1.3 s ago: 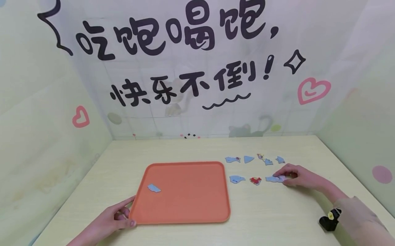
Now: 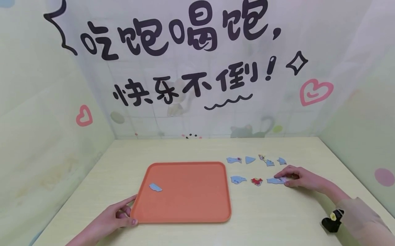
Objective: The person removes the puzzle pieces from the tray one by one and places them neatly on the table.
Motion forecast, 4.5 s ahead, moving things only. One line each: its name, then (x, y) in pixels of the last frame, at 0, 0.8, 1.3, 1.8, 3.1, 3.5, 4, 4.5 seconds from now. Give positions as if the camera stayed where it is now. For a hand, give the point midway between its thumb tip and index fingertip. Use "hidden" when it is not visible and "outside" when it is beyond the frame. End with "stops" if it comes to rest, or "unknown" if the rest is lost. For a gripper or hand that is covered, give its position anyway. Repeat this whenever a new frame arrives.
right hand: (272, 179) (272, 179) (273, 178) (272, 179) (198, 152) (174, 153) (154, 167) (147, 183)

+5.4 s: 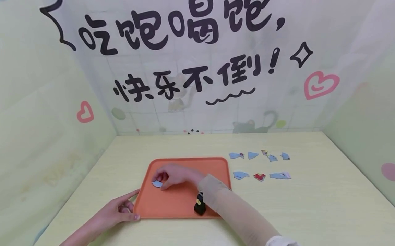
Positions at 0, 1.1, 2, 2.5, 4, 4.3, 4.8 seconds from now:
small light blue puzzle piece: (157, 184) (172, 179) (203, 164) (233, 162) (299, 168) (301, 170) (301, 172)
right hand: (151, 185) (167, 178) (200, 162) (229, 162) (295, 167) (297, 169) (296, 170)

